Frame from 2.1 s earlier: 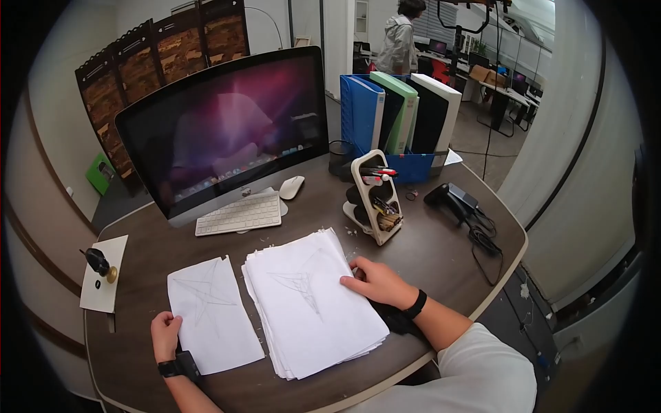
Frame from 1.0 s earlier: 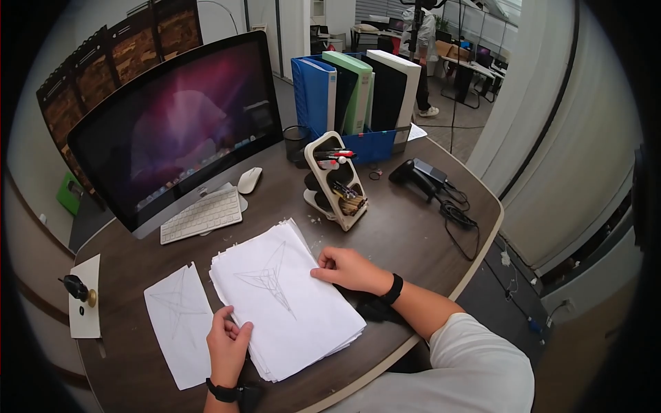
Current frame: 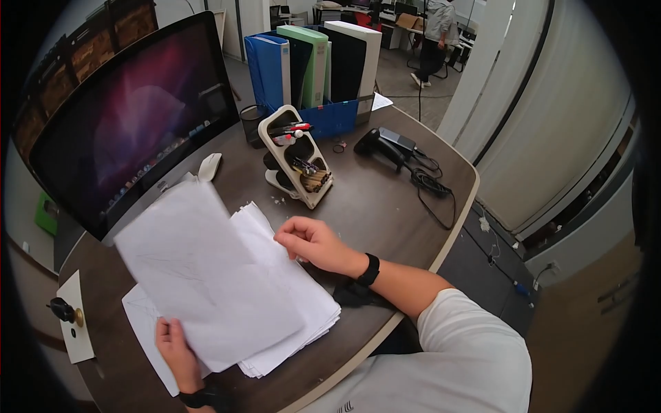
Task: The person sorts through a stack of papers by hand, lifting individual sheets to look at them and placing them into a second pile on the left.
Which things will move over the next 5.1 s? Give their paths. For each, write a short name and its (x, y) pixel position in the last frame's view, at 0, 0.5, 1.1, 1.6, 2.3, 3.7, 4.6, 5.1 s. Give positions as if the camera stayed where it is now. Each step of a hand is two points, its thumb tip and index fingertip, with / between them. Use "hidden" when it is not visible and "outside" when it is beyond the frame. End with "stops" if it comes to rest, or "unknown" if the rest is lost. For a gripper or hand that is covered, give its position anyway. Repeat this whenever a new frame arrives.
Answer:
sheet with triangular sketch: (207, 277) (161, 320) (167, 329) (171, 330) (169, 330) (156, 332) (156, 332) hidden
sheet with pencil scribbles: (294, 289) (294, 289) (294, 289) (294, 289) (272, 280) (278, 246) (238, 282) (154, 329)
left hand: (174, 319)/(180, 318) (136, 340)/(141, 343) (140, 345)/(145, 350) (147, 355)/(138, 357) (153, 358)/(139, 350) (204, 338)/(200, 329) (195, 327)/(199, 325) (130, 346)/(136, 346)
right hand: (279, 239)/(278, 239) (276, 265)/(291, 255) (277, 265)/(292, 254) (277, 264)/(291, 254) (277, 261)/(292, 253) (294, 221)/(293, 220) (289, 259)/(284, 258) (277, 266)/(291, 252)

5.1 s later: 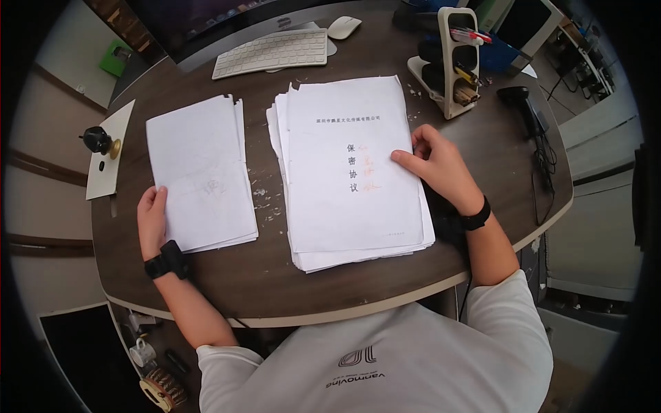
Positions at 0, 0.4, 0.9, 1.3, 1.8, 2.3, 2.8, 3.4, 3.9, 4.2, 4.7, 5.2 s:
sheet with pencil scribbles: (199, 173) (209, 177) (213, 164) (213, 164) hidden hidden hidden hidden hidden hidden hidden hidden
cover sheet with Chinese title: (352, 165) (354, 165) (373, 150) (329, 158) (201, 175) (207, 179) (212, 176) hidden hidden hidden hidden hidden
blank white sheet: hidden hidden hidden hidden (365, 167) (365, 162) (366, 144) (216, 166) (204, 179) (208, 178) stops
printed text sheet: hidden hidden hidden hidden hidden hidden hidden (348, 167) (352, 167) (359, 163) (368, 159) (376, 136)
left hand: (162, 186)/(169, 188) (169, 188)/(170, 188) (235, 187)/(236, 182) (268, 206)/(272, 193) (165, 190)/(164, 189) (171, 202)/(163, 192) (186, 184)/(184, 175) (174, 185)/(184, 184) (170, 192)/(174, 197) (171, 194)/(164, 190) (171, 199)/(163, 190) (270, 203)/(272, 191)
right hand: (396, 156)/(414, 149) (397, 155)/(412, 149) (421, 136)/(424, 133) (411, 167)/(410, 158) (405, 155)/(424, 153) (405, 153)/(420, 151) (418, 144)/(424, 150) (416, 137)/(419, 140) (400, 160)/(416, 154) (408, 157)/(421, 156) (417, 153)/(426, 135) (433, 137)/(432, 141)

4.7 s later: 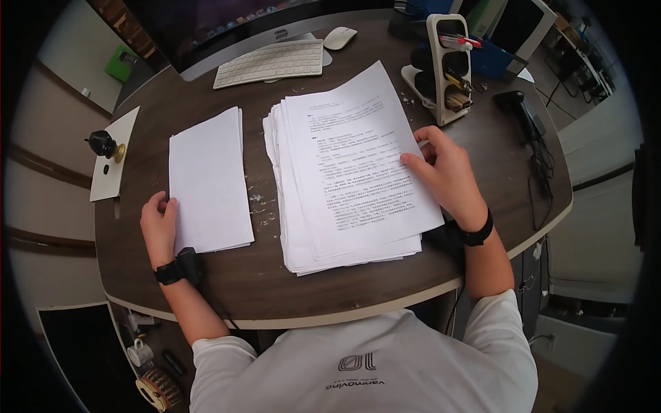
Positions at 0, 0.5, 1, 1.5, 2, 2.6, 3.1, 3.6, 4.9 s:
printed text sheet: (358, 165) (365, 143) (255, 153) (206, 181) (208, 184) (208, 184) hidden hidden hidden
printed text sheet: hidden hidden (369, 166) (349, 163) (348, 157) (259, 157) (205, 183) (207, 183) hidden
blank white sheet: hidden hidden hidden hidden hidden (368, 182) (368, 182) (347, 173) (196, 174)
left hand: (172, 202)/(165, 194) (263, 207)/(265, 195) (201, 192)/(213, 181) (171, 197)/(178, 198) (164, 197)/(157, 194) (202, 191)/(212, 178) (167, 199)/(174, 205) (171, 201)/(163, 198) (160, 194)/(168, 199)
right hand: (407, 159)/(416, 142) (420, 143)/(420, 147) (415, 153)/(412, 156) (393, 166)/(413, 152) (408, 146)/(410, 149) (393, 168)/(392, 166) (389, 168)/(411, 164) (399, 161)/(414, 163) (389, 159)/(406, 155)

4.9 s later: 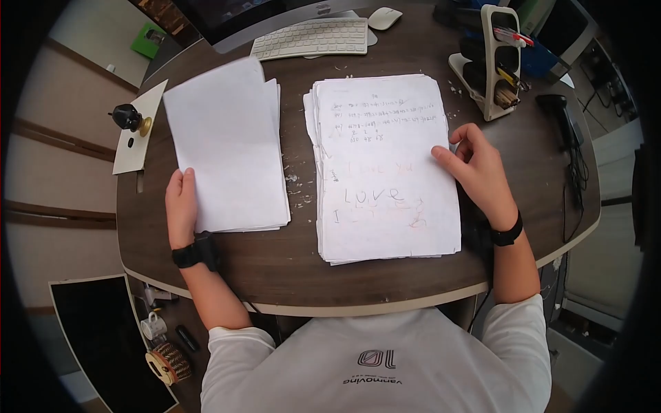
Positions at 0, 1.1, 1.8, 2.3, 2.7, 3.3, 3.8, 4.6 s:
handwritten sheet marked LOVE: (385, 168) (392, 154) (232, 150) (239, 157) (241, 157) (246, 150) hidden hidden
sheet with handwritten columns: hidden hidden (387, 167) (391, 168) (394, 166) (405, 143) (274, 133) (244, 159)
left hand: (187, 169)/(196, 175) (266, 180)/(269, 170) (188, 168)/(196, 172) (200, 172)/(204, 176) (202, 173)/(203, 177) (225, 168)/(228, 164) (210, 162)/(219, 163) (197, 169)/(196, 171)
right hand: (438, 150)/(455, 148) (457, 142)/(455, 135) (436, 154)/(455, 153) (436, 155)/(453, 154) (438, 153)/(449, 151) (460, 134)/(457, 131) (451, 150)/(450, 140) (436, 156)/(451, 157)

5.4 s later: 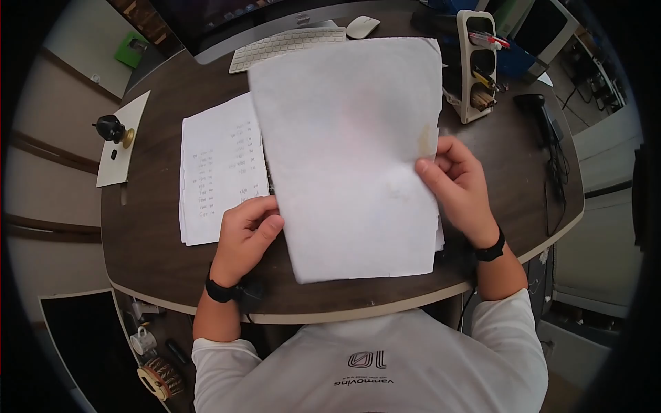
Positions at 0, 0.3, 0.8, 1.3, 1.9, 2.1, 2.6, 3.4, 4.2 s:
white sheet with yellow stain: (353, 162) (259, 146) (220, 171) (221, 169) (231, 168) (231, 168) (231, 168) hidden hidden
blank white sheet: hidden (376, 173) (376, 173) (378, 170) (371, 172) (379, 158) (333, 178) (215, 175) (252, 227)
sheet with colored doodles: hidden hidden hidden hidden hidden hidden hidden (371, 167) (387, 163)
left hand: (279, 214)/(283, 205) (206, 179)/(215, 175) (184, 183)/(188, 190) (184, 185)/(181, 175) (176, 177)/(165, 165) (191, 176)/(186, 163) (274, 206)/(278, 200) (175, 180)/(177, 181) (185, 182)/(173, 175)
right hand: (420, 163)/(418, 152) (417, 161)/(420, 152) (409, 168)/(429, 155) (416, 163)/(428, 152) (424, 154)/(431, 146) (440, 142)/(444, 137) (419, 176)/(425, 150) (401, 171)/(414, 131) (430, 147)/(432, 143)

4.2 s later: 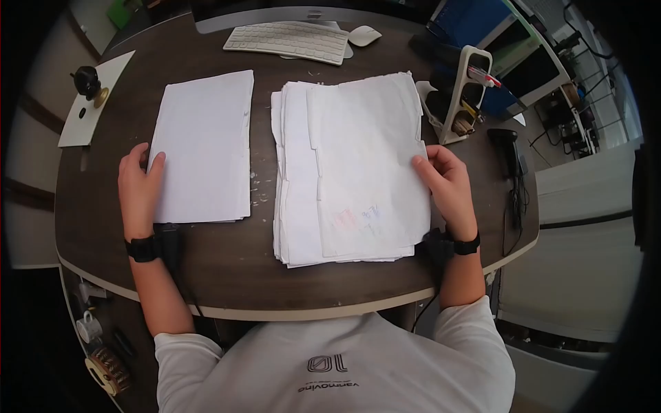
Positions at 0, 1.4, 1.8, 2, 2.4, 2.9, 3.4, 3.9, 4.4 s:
sheet with colored doodles: (370, 168) (196, 153) (195, 140) (198, 140) (201, 143) (205, 145) (241, 142) stops
white sheet with small edge scribble: hidden (343, 175) (343, 175) (343, 175) (343, 175) (345, 176) (353, 178) (359, 150) (329, 152)
left hand: (156, 154)/(144, 144) (145, 148)/(143, 137) (139, 147)/(144, 139) (145, 150)/(153, 145) (150, 154)/(156, 151) (155, 156)/(155, 150) (257, 197)/(262, 186) (261, 202)/(266, 186) (255, 209)/(263, 201)
right hand: (414, 160)/(414, 157) (391, 179)/(404, 151) (390, 180)/(402, 151) (390, 180)/(402, 151) (392, 181)/(402, 151) (402, 178)/(405, 152) (419, 174)/(416, 159) (427, 161)/(427, 152) (402, 181)/(403, 169)

